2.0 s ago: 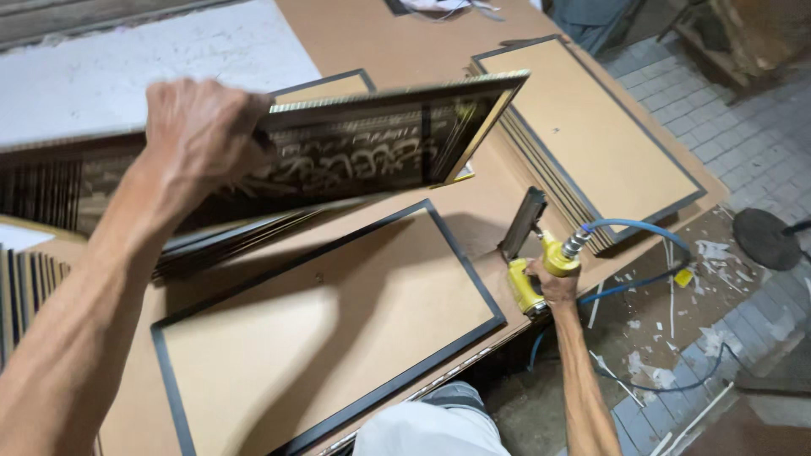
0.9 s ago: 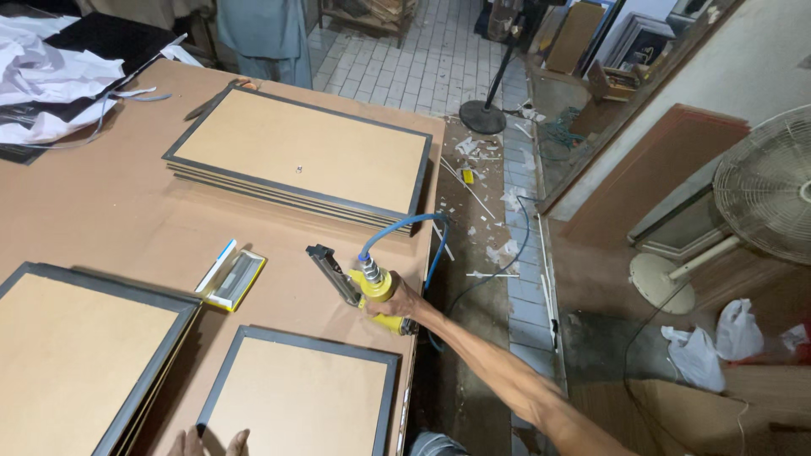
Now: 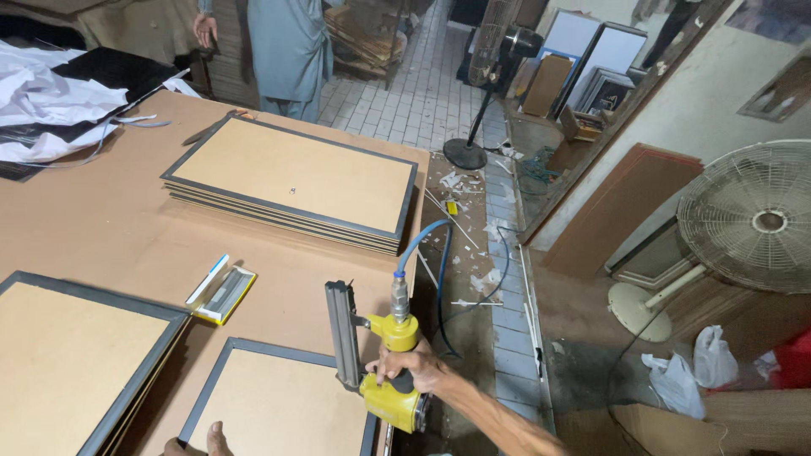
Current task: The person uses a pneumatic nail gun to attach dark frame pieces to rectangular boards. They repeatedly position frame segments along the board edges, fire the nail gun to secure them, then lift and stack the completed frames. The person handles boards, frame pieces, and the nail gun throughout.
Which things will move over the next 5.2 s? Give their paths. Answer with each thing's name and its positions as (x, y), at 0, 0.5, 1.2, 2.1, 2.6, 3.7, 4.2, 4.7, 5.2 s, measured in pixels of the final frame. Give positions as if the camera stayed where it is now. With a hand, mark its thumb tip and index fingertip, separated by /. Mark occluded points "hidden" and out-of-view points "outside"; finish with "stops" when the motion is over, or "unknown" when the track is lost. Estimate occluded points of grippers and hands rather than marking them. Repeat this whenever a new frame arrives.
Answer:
yellow pneumatic nail gun: (384, 355) (343, 393) (312, 411) (296, 427) (304, 419) (217, 389) (219, 392) (304, 359) (276, 351)
dark-edged picture frame: (279, 405) (279, 405) (279, 405) (279, 405) (279, 405) (279, 405) (279, 405) outside outside
left hand: (221, 404)/(169, 408) (293, 440)/(239, 409) outside outside outside outside/(201, 443) outside/(208, 449) outside outside
right hand: (388, 365)/(386, 357) (336, 433)/(340, 420) (294, 451)/(294, 434) outside/(291, 436) outside/(287, 438) (189, 433)/(195, 405) (201, 441)/(203, 411) (304, 367)/(305, 351) (283, 352)/(283, 347)

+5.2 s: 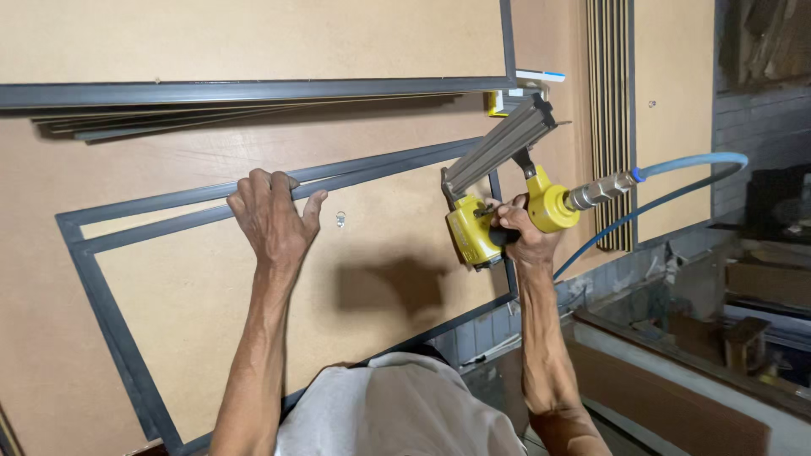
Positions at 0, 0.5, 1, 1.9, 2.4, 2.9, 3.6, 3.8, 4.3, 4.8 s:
yellow pneumatic nail gun: (509, 203) (517, 197) (441, 214) (411, 226) (316, 216) (306, 219) (225, 202) (197, 193) (208, 188) (237, 286)
dark-edged picture frame: (317, 279) (311, 291) (268, 286) (246, 288) (153, 332) (154, 331) (178, 345) (160, 369) (145, 392) outside
left hand: (326, 195)/(294, 187) (337, 199)/(304, 196) (331, 194)/(311, 191) (308, 194)/(287, 183) (222, 196)/(186, 187) (224, 197)/(191, 187) (218, 363)/(168, 354) (209, 361)/(176, 352) (200, 354)/(174, 344) (186, 356)/(158, 348)
right hand: (512, 211)/(516, 209) (518, 201)/(523, 195) (447, 240)/(447, 240) (420, 244)/(417, 247) (329, 236)/(329, 237) (312, 239)/(319, 235) (248, 233)/(258, 220) (227, 215)/(212, 203) (244, 208)/(235, 203) (274, 309)/(267, 305)

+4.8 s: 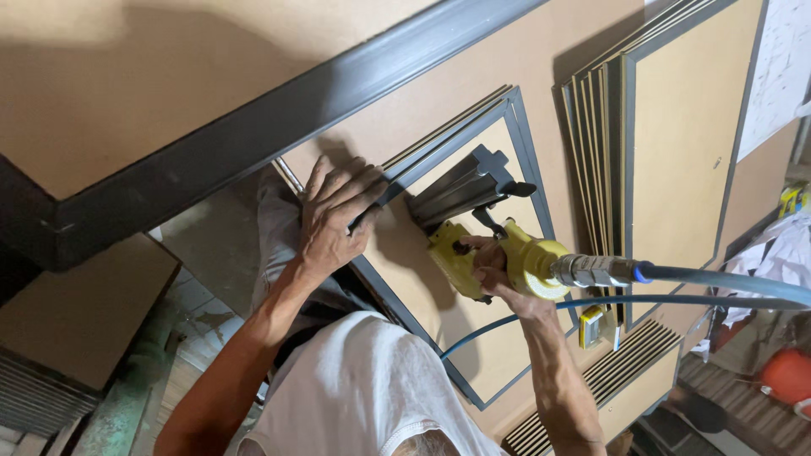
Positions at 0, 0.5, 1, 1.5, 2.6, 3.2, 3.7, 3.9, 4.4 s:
yellow pneumatic nail gun: (488, 243) (491, 242) (568, 254) (580, 275) (494, 326) (513, 369) (510, 381) (511, 380) (525, 419)
dark-edged picture frame: (450, 253) (453, 255) (465, 258) (484, 267) (476, 217) (478, 244) (473, 252) (474, 251) (484, 272)
left hand: (378, 207)/(383, 183) (385, 200)/(391, 177) (412, 211)/(400, 173) (409, 296)/(437, 231) (392, 294)/(421, 234) (399, 303)/(425, 245) (410, 329)/(439, 281) (412, 330)/(440, 279) (430, 348)/(454, 314)
right hand: (480, 278)/(482, 272) (480, 272)/(483, 273) (561, 272)/(567, 279) (572, 289)/(582, 296) (510, 360)/(512, 349) (521, 396)/(524, 390) (524, 415)/(524, 402) (527, 413)/(526, 401) (542, 452)/(540, 441)

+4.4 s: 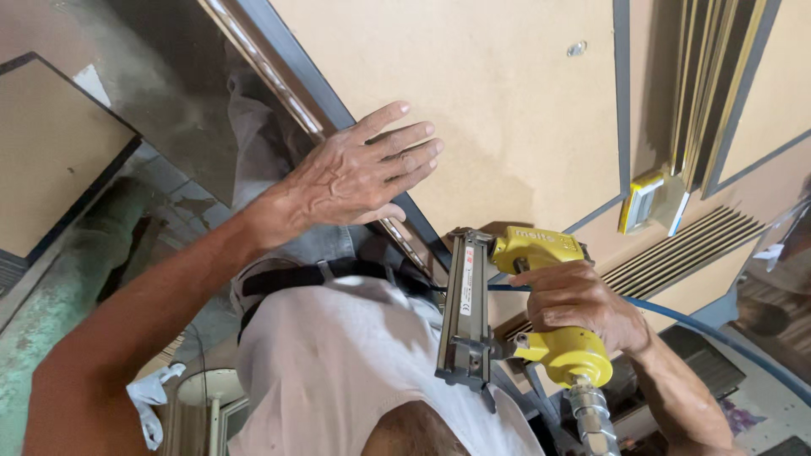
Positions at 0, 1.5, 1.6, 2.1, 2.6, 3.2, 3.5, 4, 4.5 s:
yellow pneumatic nail gun: (526, 308) (523, 276) (519, 278) (538, 300) (519, 295) (498, 286) (517, 351) (486, 308) (488, 205)
dark-edged picture frame: (482, 89) (683, 53) outside outside outside outside outside outside outside
left hand: (397, 211)/(431, 158) (722, 159)/(699, 121) outside outside outside (614, 73)/(735, 44) (647, 95)/(750, 57) (399, 273)/(480, 238) (433, 180)/(470, 148)
right hand: (545, 351)/(544, 336) (519, 283)/(530, 285) (513, 277)/(522, 281) (541, 292)/(545, 300) (514, 291)/(517, 298) (483, 281)/(498, 283) (500, 347)/(509, 360) (498, 311)/(496, 318) (499, 200)/(502, 204)

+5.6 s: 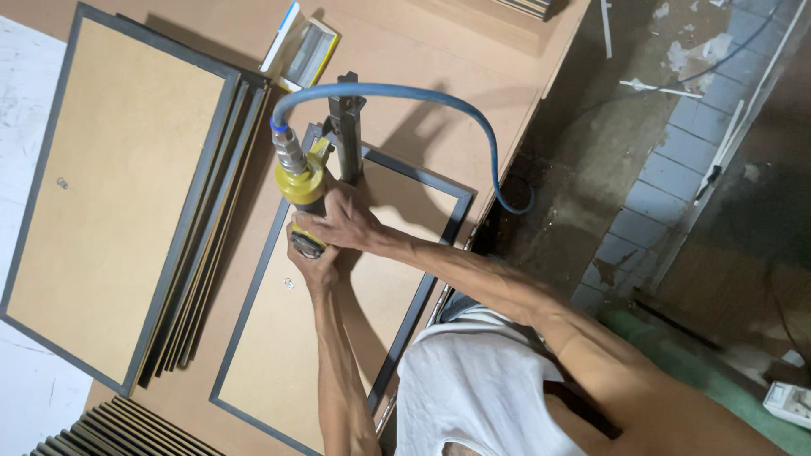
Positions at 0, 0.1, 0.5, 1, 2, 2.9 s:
yellow pneumatic nail gun: (314, 175) (303, 168) (307, 171) (358, 171) (379, 125) (326, 225)
dark-edged picture frame: (336, 298) (336, 298) (336, 298) (344, 290) (355, 320) (344, 332)
left hand: (338, 238)/(312, 213) (329, 229)/(303, 207) (325, 234)/(303, 207) (314, 261)/(276, 253) (318, 250)/(306, 260) (301, 263)/(294, 252)
right hand: (289, 216)/(316, 201) (280, 207)/(301, 185) (284, 207)/(288, 168) (354, 210)/(344, 184) (385, 134)/(385, 129) (341, 237)/(340, 234)

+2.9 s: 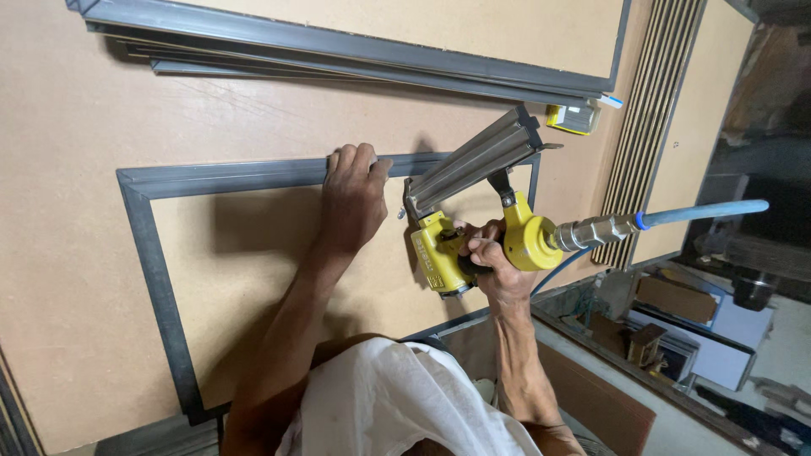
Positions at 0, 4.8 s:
yellow pneumatic nail gun: (482, 222) (445, 248)
dark-edged picture frame: (336, 272) (384, 252)
left hand: (378, 176)/(386, 162) (235, 174)/(216, 160)
right hand: (480, 244)/(484, 243) (445, 256)/(449, 260)

